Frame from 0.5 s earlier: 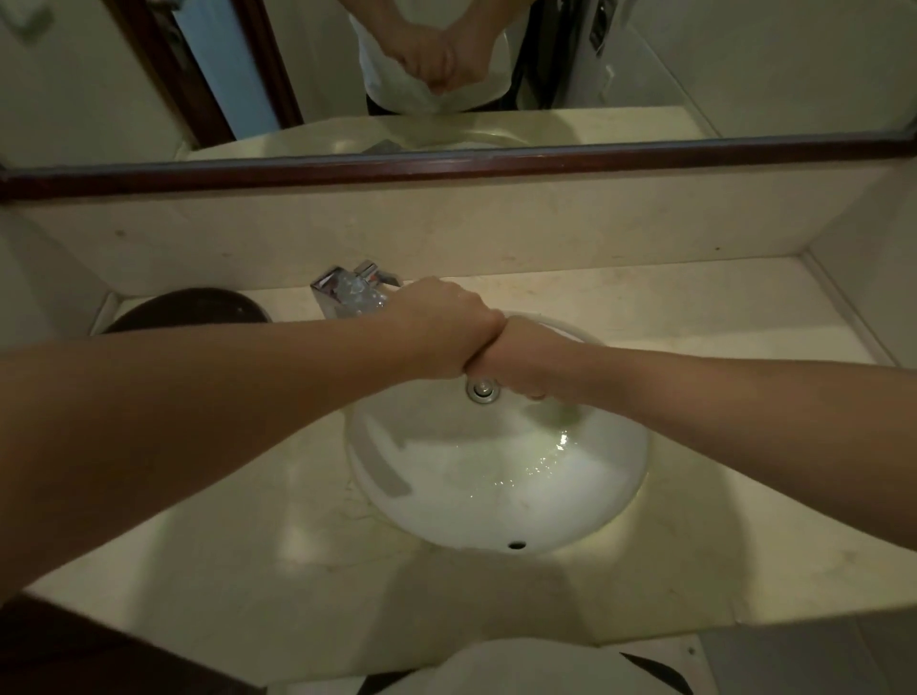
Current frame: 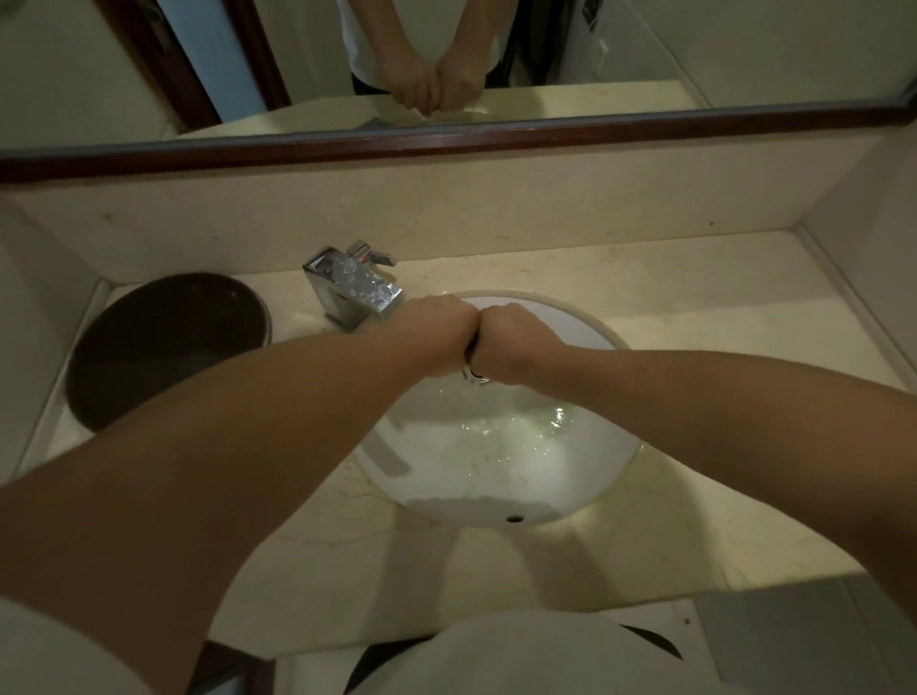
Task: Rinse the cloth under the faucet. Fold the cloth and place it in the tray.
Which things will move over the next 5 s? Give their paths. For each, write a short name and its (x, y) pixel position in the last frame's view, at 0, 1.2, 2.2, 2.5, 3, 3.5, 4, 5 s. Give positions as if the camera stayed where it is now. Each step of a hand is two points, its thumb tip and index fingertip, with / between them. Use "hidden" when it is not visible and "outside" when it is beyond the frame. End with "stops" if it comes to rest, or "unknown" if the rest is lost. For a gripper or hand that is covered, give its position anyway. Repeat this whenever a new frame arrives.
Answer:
dark green cloth: hidden (526, 401) (433, 375) (369, 361) (254, 408) (306, 409) (227, 407) (355, 486)
left hand: (456, 340)/(464, 343) (495, 335)/(485, 355) (271, 225)/(286, 271) (189, 225)/(217, 224) (266, 248)/(303, 256) (172, 225)/(184, 256) outside (348, 359)/(348, 349)
right hand: (493, 356)/(489, 361) (546, 335)/(559, 342) (543, 314)/(552, 332) (524, 326)/(514, 356) (379, 365)/(360, 320) (306, 365)/(309, 368) (435, 397)/(447, 421) (367, 304)/(362, 343)

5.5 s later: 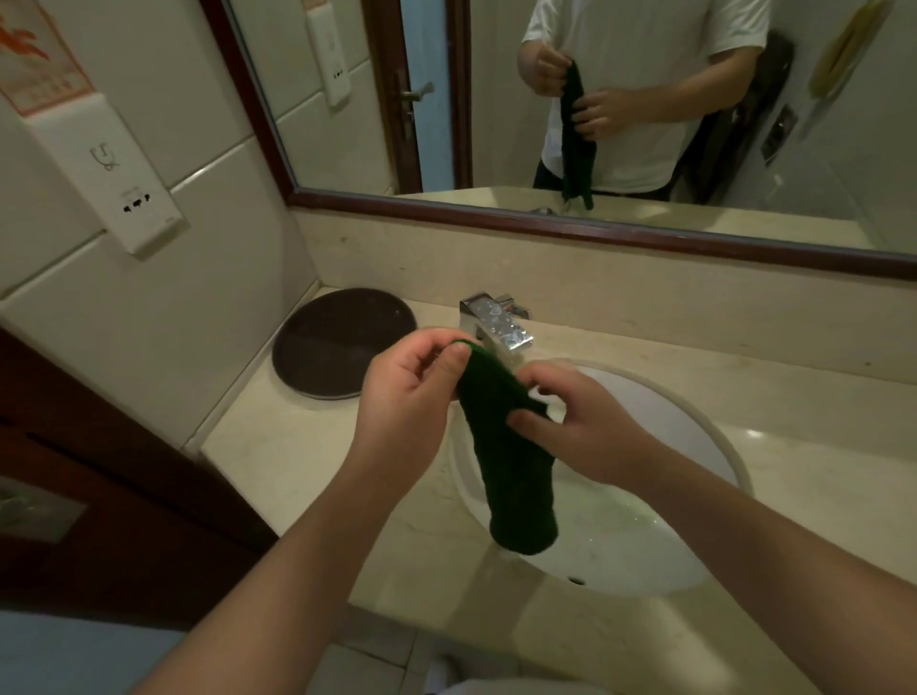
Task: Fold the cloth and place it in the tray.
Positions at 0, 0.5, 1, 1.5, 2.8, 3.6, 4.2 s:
dark green cloth: (509, 444) (425, 429) (362, 342) (357, 345) (402, 483) (402, 500) (398, 504)
left hand: (460, 351)/(483, 350) (351, 343)/(375, 343) (258, 275)/(280, 281) (265, 308)/(283, 315) (468, 535)/(444, 511) (366, 517)/(375, 505) (374, 516)/(347, 503)
right hand: (509, 414)/(503, 406) (508, 406)/(502, 400) (433, 281)/(438, 273) (433, 331)/(429, 326) (453, 471)/(456, 480) (429, 493)/(424, 484) (413, 486)/(436, 451)

